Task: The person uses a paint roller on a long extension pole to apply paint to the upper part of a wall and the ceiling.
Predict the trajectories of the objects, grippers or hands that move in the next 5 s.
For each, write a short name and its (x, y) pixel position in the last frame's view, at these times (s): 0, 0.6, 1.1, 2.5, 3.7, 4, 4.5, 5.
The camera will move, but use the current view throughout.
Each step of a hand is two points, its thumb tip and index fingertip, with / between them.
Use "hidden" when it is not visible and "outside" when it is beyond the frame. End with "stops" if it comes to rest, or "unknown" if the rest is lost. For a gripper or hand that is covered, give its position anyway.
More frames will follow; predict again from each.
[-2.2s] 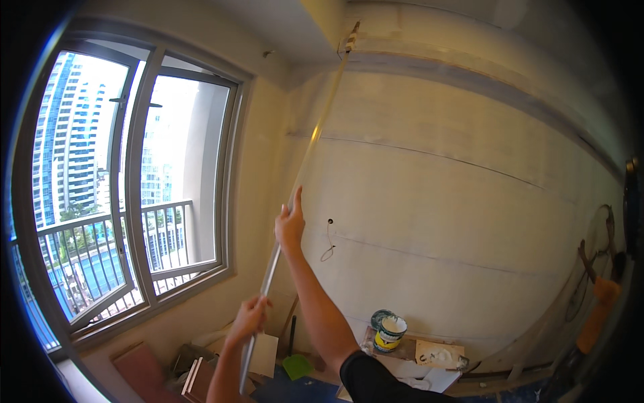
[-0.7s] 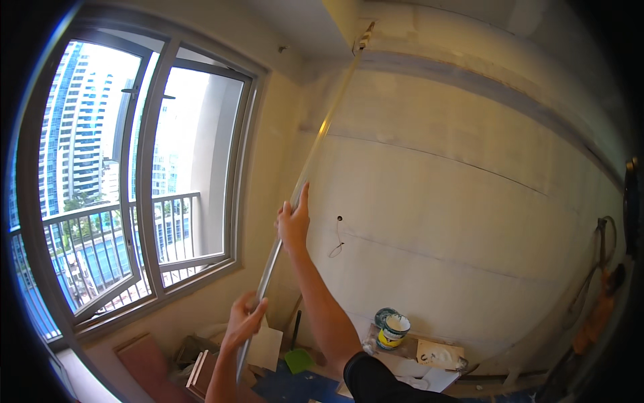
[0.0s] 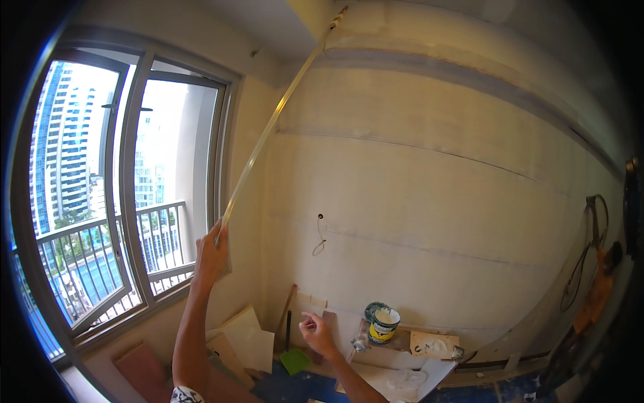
paint roller on long metal extension pole: (249, 166) (267, 195) (293, 199) (304, 197) (336, 210) (330, 189) (340, 198) (348, 194)
left hand: (226, 233)/(220, 225) (245, 276)/(237, 259) (267, 295)/(254, 277) (284, 272)/(274, 254) (323, 300)/(303, 280) (328, 250)/(306, 229) (338, 256)/(316, 232) (344, 259)/(322, 237)
right hand: (300, 325)/(303, 315) (296, 351)/(298, 343) (313, 366)/(314, 359) (306, 382)/(306, 376) (310, 388)/(309, 382) (305, 388)/(305, 383) (302, 381)/(301, 377) (305, 389)/(304, 383)

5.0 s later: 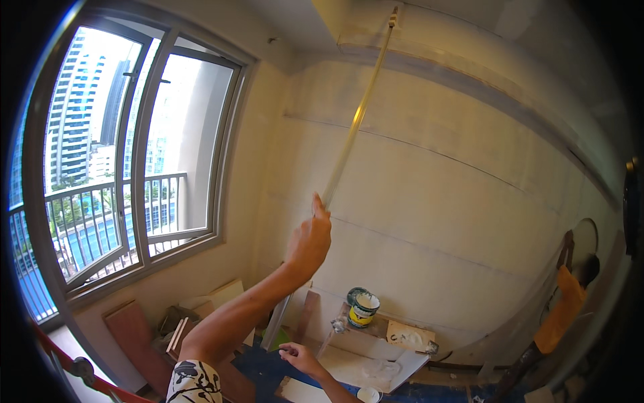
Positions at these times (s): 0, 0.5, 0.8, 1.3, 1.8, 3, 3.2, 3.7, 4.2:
paint roller on long metal extension pole: (338, 171) (338, 177) (341, 197) (345, 196) (346, 187) (363, 220) (363, 213) (370, 171) (359, 214)
left hand: (329, 225)/(312, 205) (326, 231)/(310, 211) (318, 275)/(303, 255) (321, 280)/(306, 257) (321, 267)/(307, 244) (326, 333)/(328, 343) (328, 329)/(329, 343) (349, 240)/(347, 256) (319, 341)/(320, 356)
right hand: (281, 353)/(281, 348) (286, 358)/(285, 353) (289, 364)/(288, 359) (296, 367)/(296, 362) (330, 300)/(319, 299) (345, 267)/(359, 252) (347, 264)/(362, 249) (364, 181)/(376, 168) (338, 278)/(353, 261)

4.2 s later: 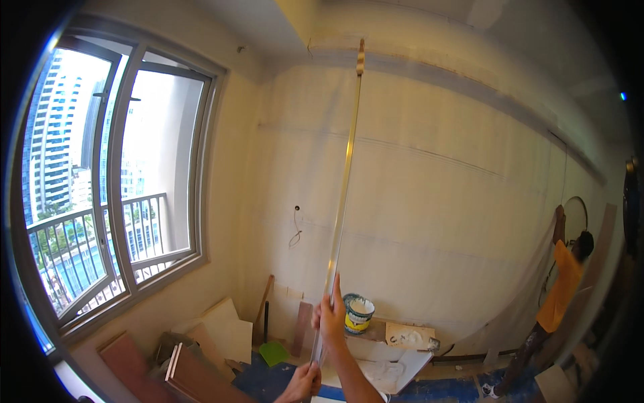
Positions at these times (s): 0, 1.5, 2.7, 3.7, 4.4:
paint roller on long metal extension pole: (338, 222) (299, 168) (251, 197) (235, 160) (266, 180)
left hand: (313, 357)/(317, 373) (275, 248)/(276, 265) (224, 293)/(225, 309) (211, 235)/(212, 250) (234, 311)/(252, 323)
right hand: (324, 291)/(337, 272) (291, 184)/(303, 168) (239, 232)/(253, 217) (233, 173)/(248, 159) (245, 242)/(256, 218)

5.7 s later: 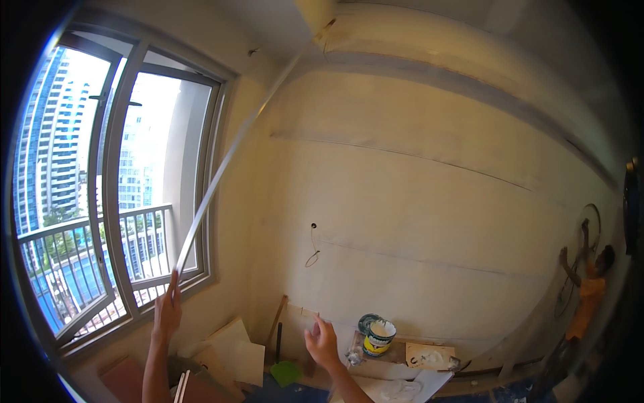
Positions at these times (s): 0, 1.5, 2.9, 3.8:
paint roller on long metal extension pole: (220, 171) (199, 207) (192, 200) (211, 183)
left hand: (176, 287)/(175, 266) (144, 351)/(138, 329) (148, 312)/(145, 288) (170, 292)/(165, 266)
right hand: (308, 330)/(315, 315) (331, 379)/(336, 371) (313, 383)/(318, 376) (319, 388)/(323, 383)

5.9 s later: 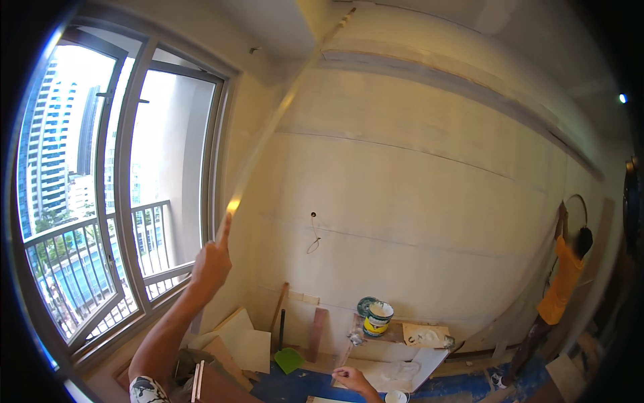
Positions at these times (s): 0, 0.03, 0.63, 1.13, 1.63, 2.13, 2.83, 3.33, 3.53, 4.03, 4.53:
paint roller on long metal extension pole: (252, 163) (255, 168) (271, 197) (303, 206) (291, 187) (304, 198) (317, 204) (310, 176) (315, 190) (331, 210) (338, 193)
left hand: (222, 254)/(221, 216) (224, 262)/(224, 225) (234, 327)/(231, 299) (265, 352)/(262, 323) (259, 304)/(256, 277) (258, 351)/(258, 320) (269, 371)/(269, 341) (279, 278)/(284, 239) (276, 319)/(281, 283) (279, 387)/(280, 367) (296, 351)/(297, 330)
right hand: (334, 375)/(335, 372) (333, 376)/(334, 373) (325, 382)/(327, 378) (319, 386)/(321, 382) (321, 384)/(323, 382) (327, 384)/(328, 381) (322, 392)/(325, 391) (321, 389)/(324, 388) (320, 391)/(322, 389) (324, 395)/(326, 395) (334, 391)/(337, 388)

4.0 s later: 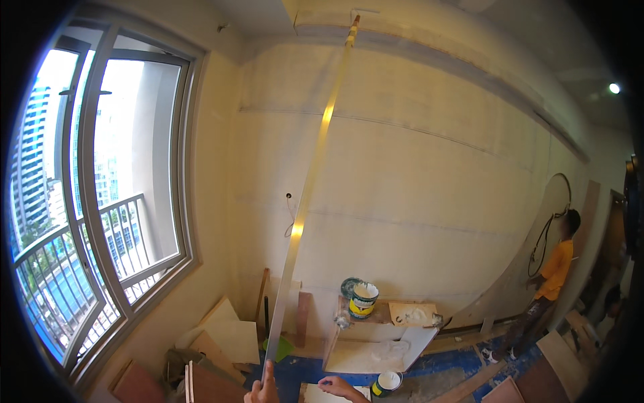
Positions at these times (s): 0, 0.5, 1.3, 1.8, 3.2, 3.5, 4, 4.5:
paint roller on long metal extension pole: (306, 191) (312, 173) (348, 192) (406, 216) (266, 180) (261, 137) (271, 167) (267, 128)
left hand: (270, 389)/(267, 368) (282, 349)/(279, 327) (328, 381)/(318, 364) (388, 367)/(382, 358) (252, 337)/(243, 324) (236, 266)/(228, 252) (254, 308)/(246, 292) (249, 253)/(242, 241)
right hand: (318, 386)/(319, 386) (327, 380)/(329, 377) (346, 331)/(323, 328) (405, 327)/(400, 321) (245, 283)/(259, 260) (237, 208)/(251, 185) (250, 246)/(264, 223) (250, 193)/(265, 168)

